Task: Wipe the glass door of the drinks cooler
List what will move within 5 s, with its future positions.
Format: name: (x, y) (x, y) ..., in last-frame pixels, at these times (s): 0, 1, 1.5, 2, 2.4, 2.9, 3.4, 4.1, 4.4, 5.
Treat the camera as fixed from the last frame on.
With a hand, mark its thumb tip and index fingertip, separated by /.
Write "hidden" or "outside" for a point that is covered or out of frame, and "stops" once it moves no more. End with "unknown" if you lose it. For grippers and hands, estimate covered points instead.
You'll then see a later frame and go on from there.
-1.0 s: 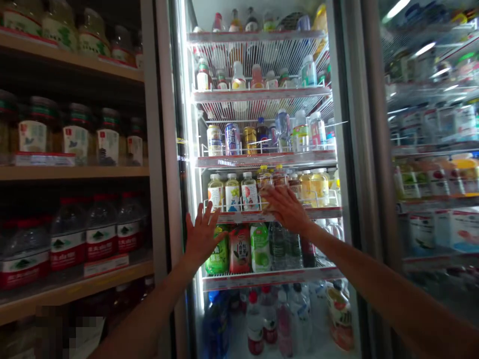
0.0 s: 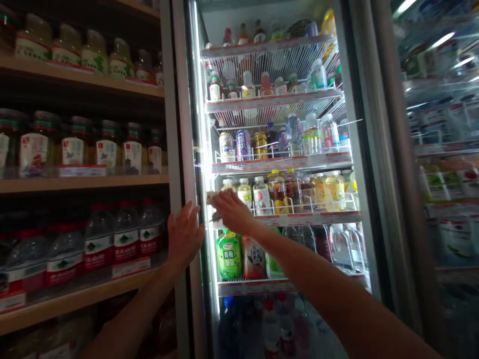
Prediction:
small beige wiping cloth: (213, 201) (304, 206) (317, 247) (337, 245) (309, 264) (365, 259) (328, 269) (347, 239) (326, 235) (307, 220)
left hand: (200, 224)/(199, 208) (245, 252)/(243, 231) (264, 269)/(268, 249) (273, 273)/(274, 253) (273, 273)/(275, 254) (275, 274)/(274, 253) (276, 274)/(273, 253) (272, 271)/(271, 251) (266, 265)/(265, 245) (257, 259)/(256, 239)
right hand: (226, 214)/(212, 202) (306, 227)/(302, 209) (323, 257)/(320, 241) (334, 262)/(340, 244) (323, 275)/(320, 257) (345, 274)/(358, 258) (334, 281)/(329, 263) (335, 253)/(339, 236) (323, 249)/(323, 231) (303, 240)/(300, 223)

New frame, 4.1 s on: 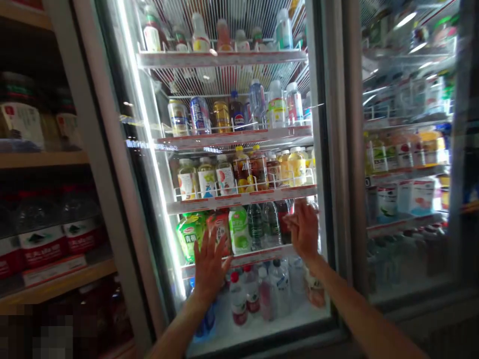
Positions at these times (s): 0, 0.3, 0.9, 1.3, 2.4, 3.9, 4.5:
small beige wiping cloth: (297, 212) (279, 211) (260, 198) (229, 200) (213, 192) (219, 206) (245, 184)
left hand: (228, 251)/(225, 232) (222, 247)/(219, 227) (211, 242)/(208, 223) (242, 218)/(235, 199) (214, 202)/(224, 191) (213, 215)/(226, 205) (239, 199)/(254, 188)
right hand: (287, 227)/(290, 211) (277, 224)/(275, 208) (257, 218)/(252, 201) (234, 229)/(233, 205) (259, 210)/(254, 194) (260, 210)/(254, 196) (295, 213)/(289, 196)

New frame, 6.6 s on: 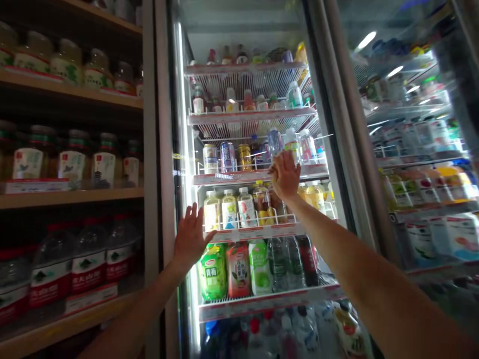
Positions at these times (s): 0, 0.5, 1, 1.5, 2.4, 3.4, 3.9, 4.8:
small beige wiping cloth: (278, 163) (189, 202) (211, 297) (280, 252) (292, 274) (274, 279) (294, 254) (227, 255)
left hand: (213, 228)/(200, 207) (207, 295)/(211, 276) (191, 332)/(200, 304) (227, 322)/(231, 290) (244, 311)/(240, 282) (247, 310)/(241, 283) (242, 306)/(242, 282) (231, 278)/(236, 262)
right hand: (265, 178)/(262, 162) (195, 217)/(185, 210) (219, 301)/(200, 295) (277, 275)/(271, 259) (294, 286)/(286, 269) (281, 293)/(273, 275) (286, 270)/(284, 252) (287, 269)/(283, 253)

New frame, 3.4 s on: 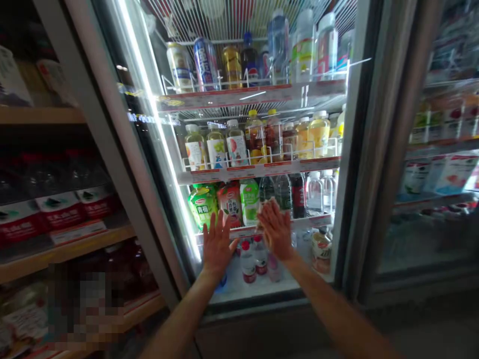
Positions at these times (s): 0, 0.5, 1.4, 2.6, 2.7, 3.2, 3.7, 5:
small beige wiping cloth: (264, 212) (288, 190) (214, 192) (255, 175) (254, 153) (323, 175) (332, 129) (223, 187)
left hand: (237, 236)/(230, 216) (232, 233)/(231, 215) (220, 212)/(224, 198) (255, 188)/(267, 177) (260, 177)/(267, 162) (319, 185)/(332, 177) (334, 144)/(343, 129) (210, 190)/(220, 176)
right hand: (269, 223)/(263, 209) (277, 204)/(277, 188) (278, 204)/(276, 189) (299, 210)/(294, 194) (306, 208)/(304, 191) (351, 198)/(355, 177) (363, 189)/(374, 167) (239, 174)/(228, 153)

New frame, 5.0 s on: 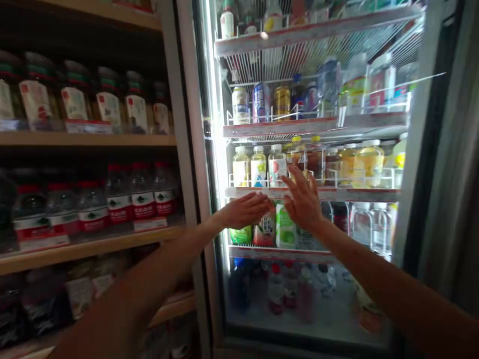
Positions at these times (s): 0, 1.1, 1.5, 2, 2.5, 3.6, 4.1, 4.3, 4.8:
small beige wiping cloth: (266, 204) (284, 177) (309, 176) (358, 158) (364, 150) (283, 136) (208, 184) (210, 164) (249, 198)
left hand: (254, 206)/(264, 195) (241, 213)/(227, 190) (243, 212)/(227, 187) (243, 212)/(227, 187) (243, 212)/(233, 189) (241, 213)/(233, 192) (210, 220)/(199, 200) (207, 216)/(195, 196) (234, 222)/(222, 202)
right hand: (285, 195)/(280, 176) (296, 193)/(287, 179) (323, 194)/(317, 176) (343, 176)/(339, 158) (350, 161)/(354, 142) (283, 159)/(278, 138) (219, 187)/(202, 184) (222, 182)/(207, 174) (261, 206)/(242, 201)

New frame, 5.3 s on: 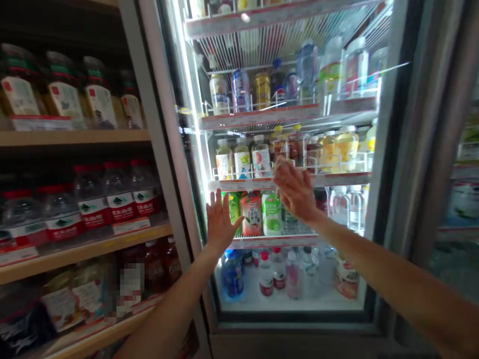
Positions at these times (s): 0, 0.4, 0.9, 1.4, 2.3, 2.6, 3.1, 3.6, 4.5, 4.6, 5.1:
small beige wiping cloth: (281, 169) (317, 174) (363, 96) (247, 115) (236, 145) (283, 140) (321, 141) (287, 142) (272, 188) (231, 162) (249, 177)
left hand: (243, 214)/(228, 192) (240, 208)/(226, 186) (241, 154)/(220, 132) (222, 153)/(209, 135) (223, 165)/(212, 144) (248, 162)/(236, 140) (269, 164)/(263, 142) (290, 158)/(290, 143) (260, 195)/(272, 184) (242, 179)/(245, 165) (245, 188)/(249, 171)
right hand: (285, 190)/(276, 178) (323, 182)/(314, 168) (341, 113)/(347, 88) (249, 133)/(237, 118) (249, 155)/(234, 147) (290, 150)/(280, 139) (315, 155)/(315, 132) (303, 166)/(307, 144) (299, 170)/(299, 151) stops

